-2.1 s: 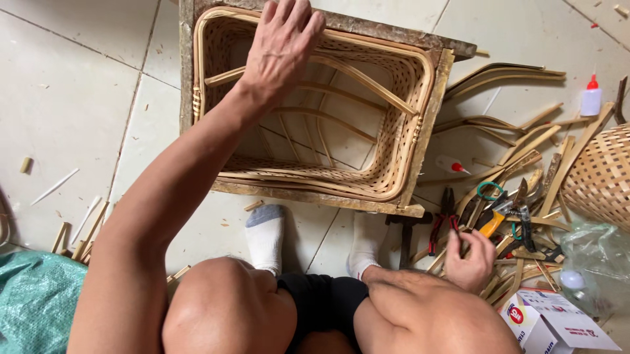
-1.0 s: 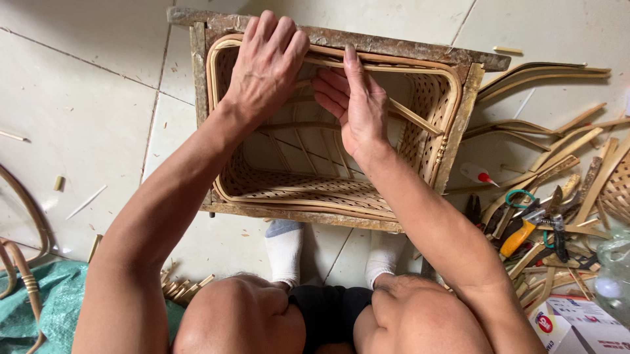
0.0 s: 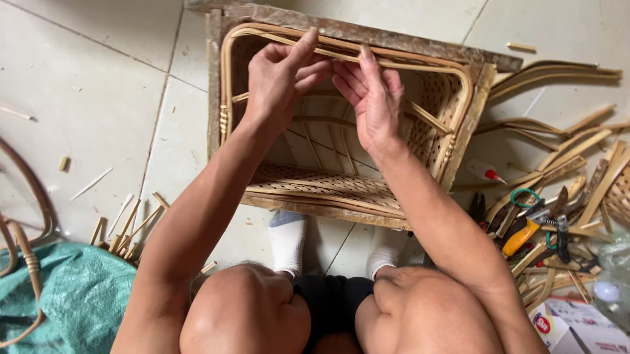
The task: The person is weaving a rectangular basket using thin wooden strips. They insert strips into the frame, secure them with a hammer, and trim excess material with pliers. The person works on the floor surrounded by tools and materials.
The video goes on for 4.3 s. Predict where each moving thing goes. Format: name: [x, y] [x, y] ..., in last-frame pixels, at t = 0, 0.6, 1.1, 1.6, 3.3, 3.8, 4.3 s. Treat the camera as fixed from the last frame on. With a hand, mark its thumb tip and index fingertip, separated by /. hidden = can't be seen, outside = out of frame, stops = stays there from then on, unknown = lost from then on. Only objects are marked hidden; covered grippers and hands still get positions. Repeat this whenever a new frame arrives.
dark metal hammer: [429, 250] [429, 250] [429, 250] [443, 242] [416, 37] [485, 189] [510, 227]
left hand: [312, 44]/[303, 53] [311, 39]/[305, 46] [320, 50]/[310, 56] [319, 45]/[315, 53] [288, 40]/[283, 7] unknown
right hand: [366, 57]/[363, 66] [362, 57]/[360, 63] [503, 212]/[504, 202] [476, 260]/[473, 256] [424, 31]/[418, 11] [484, 204]/[477, 204] [503, 241]/[499, 244]

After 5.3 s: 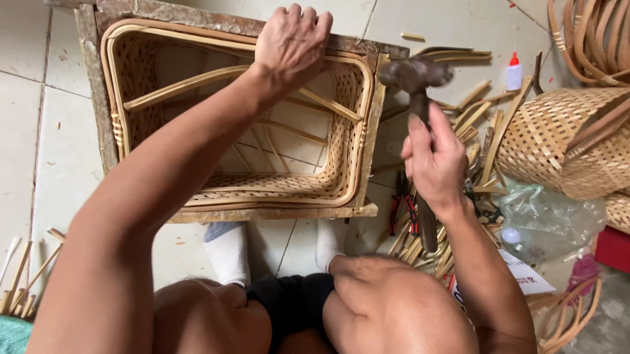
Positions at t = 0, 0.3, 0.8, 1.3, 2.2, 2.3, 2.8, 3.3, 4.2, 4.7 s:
dark metal hammer: [420, 113] [392, 86] [222, 37] [137, 72] [288, 118] [392, 142] [418, 178] [391, 221] [390, 227] [390, 227]
red and black pliers: [403, 202] [403, 202] [403, 202] [403, 202] [403, 202] [403, 202] [403, 202] [403, 202] [418, 213] [461, 249]
left hand: [340, 75]/[306, 33] [336, 64]/[311, 37] [314, 58]/[311, 36] [224, 147]/[211, 108] [196, 152]/[140, 114] [245, 186]/[221, 144] [280, 215]/[278, 186] [382, 166]/[371, 163] [386, 171]/[376, 160] [388, 168]/[373, 162]
right hand: [417, 125]/[416, 106] [394, 93]/[391, 77] [255, 59]/[235, 17] [184, 83]/[162, 53] [326, 141]/[320, 106] [396, 156]/[398, 134] [412, 194]/[413, 178] [378, 231]/[386, 219] [403, 225]/[410, 224] [452, 277]/[429, 258]

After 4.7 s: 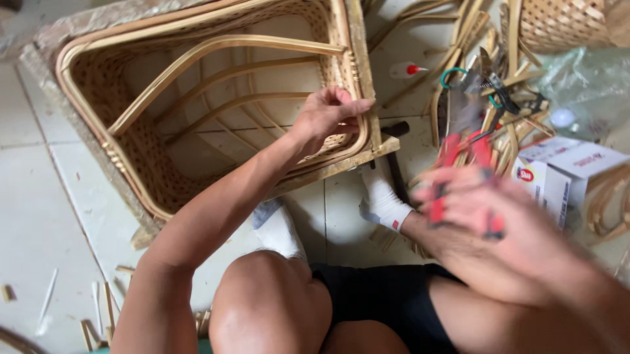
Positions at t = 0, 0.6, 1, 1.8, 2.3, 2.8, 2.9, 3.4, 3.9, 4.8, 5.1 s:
red and black pliers: [465, 162] [356, 175] [361, 174] [346, 162] [348, 156] [366, 171] [351, 147] [352, 120] [361, 137] [441, 172] [424, 165]
left hand: [365, 103]/[347, 104] [369, 106]/[354, 108] [366, 104]/[351, 109] [373, 107]/[354, 104] [371, 103]/[353, 102] [330, 71]/[328, 65] [316, 58]/[312, 52] unknown
right hand: [470, 194]/[442, 181] [349, 193]/[332, 171] [351, 196]/[339, 185] [334, 174]/[321, 146] [331, 171]/[327, 161] [357, 204]/[336, 175] [354, 173]/[325, 149] [345, 141]/[326, 123] [361, 152]/[335, 145] [432, 185]/[443, 192] [410, 181]/[426, 174]

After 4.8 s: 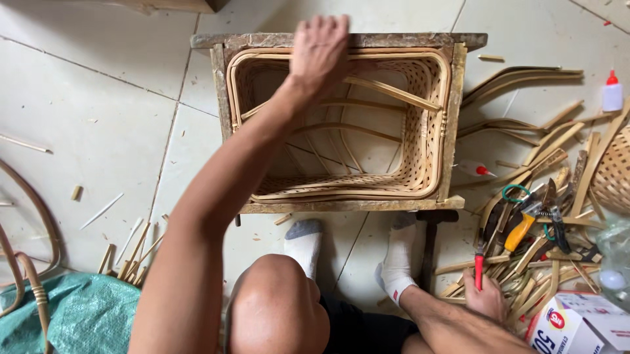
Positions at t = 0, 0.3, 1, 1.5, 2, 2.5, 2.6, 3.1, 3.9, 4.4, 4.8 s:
red and black pliers: [479, 264] [467, 248] [455, 251] stops
long curved bamboo strip: [517, 79] [517, 79] [509, 83] [457, 92] [379, 107] [316, 101] [314, 103] [294, 110] [307, 124] [307, 106] [307, 106]
long curved bamboo strip: [515, 74] [515, 74] [515, 74] [515, 74] [515, 74] [515, 74] [515, 74] [515, 74] [515, 74] [506, 75] [531, 67]
left hand: [361, 54]/[341, 20] [334, 37]/[332, 24] [320, 213]/[322, 166] [320, 214]/[316, 178] [229, 150]/[207, 139] [219, 145]/[201, 130] [220, 148]/[201, 133] [214, 151]/[184, 133] [222, 143]/[216, 128] [214, 156]/[189, 127] [226, 158]/[209, 140]
right hand: [466, 272]/[473, 284] [447, 256]/[465, 258] [475, 107]/[469, 100] [512, 115]/[509, 117] [262, 37]/[287, 56] [221, 98]/[202, 85] [221, 103]/[203, 92] [216, 133]/[202, 127] [248, 136]/[260, 131] [478, 107]/[473, 97] [475, 84]/[474, 80]

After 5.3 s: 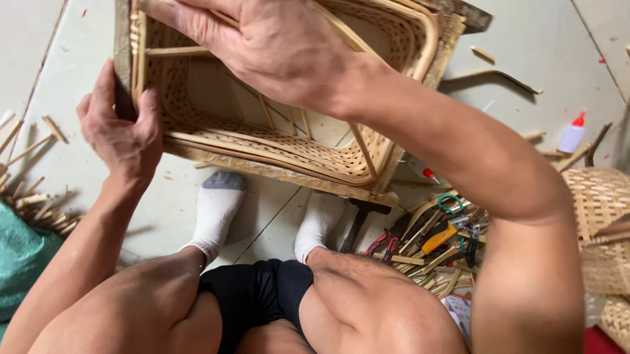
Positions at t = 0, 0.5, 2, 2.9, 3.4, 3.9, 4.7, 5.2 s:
long curved bamboo strip: [349, 123] [308, 102] [334, 92] stops
short bent bamboo strip: hidden hidden [520, 110] [520, 110] [473, 122] [456, 126] [467, 153] [437, 149]
left hand: [146, 103]/[112, 64] [139, 104]/[99, 68] [178, 35]/outside outside [359, 4]/outside unknown
right hand: [178, 17]/[160, 11] [145, 44]/[128, 29] [252, 55]/outside [381, 9]/outside [395, 6]/outside [450, 124]/[442, 117] [518, 71]/[498, 69] [455, 68]/[467, 45]

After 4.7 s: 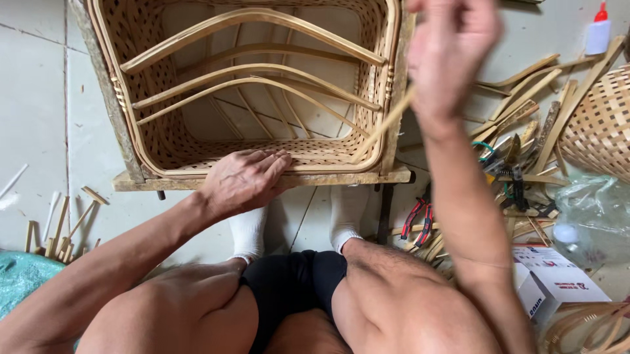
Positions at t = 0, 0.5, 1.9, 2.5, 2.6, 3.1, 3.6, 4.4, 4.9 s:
short bent bamboo strip: [404, 103] [373, 110] [366, 101] [388, 111] [392, 110] [370, 82] stops
short bent bamboo strip: [471, 76] [471, 76] [471, 76] [471, 76] [471, 76] [450, 80] [516, 83] [332, 96] [339, 98]
left hand: [287, 185]/[284, 156] [292, 189]/[295, 164] [302, 77]/[320, 45] [337, 18]/[366, 1] [335, 19]/[366, 3] [254, 201]/[269, 162] [275, 183]/[273, 150] [269, 136]/[276, 89] [285, 8]/outside
right hand: outside [386, 16]/outside [361, 46]/[371, 18] [354, 37]/[356, 15] [356, 39]/[358, 26] [462, 78]/[456, 76] outside/[555, 4] [317, 14]/outside [316, 28]/[315, 5]

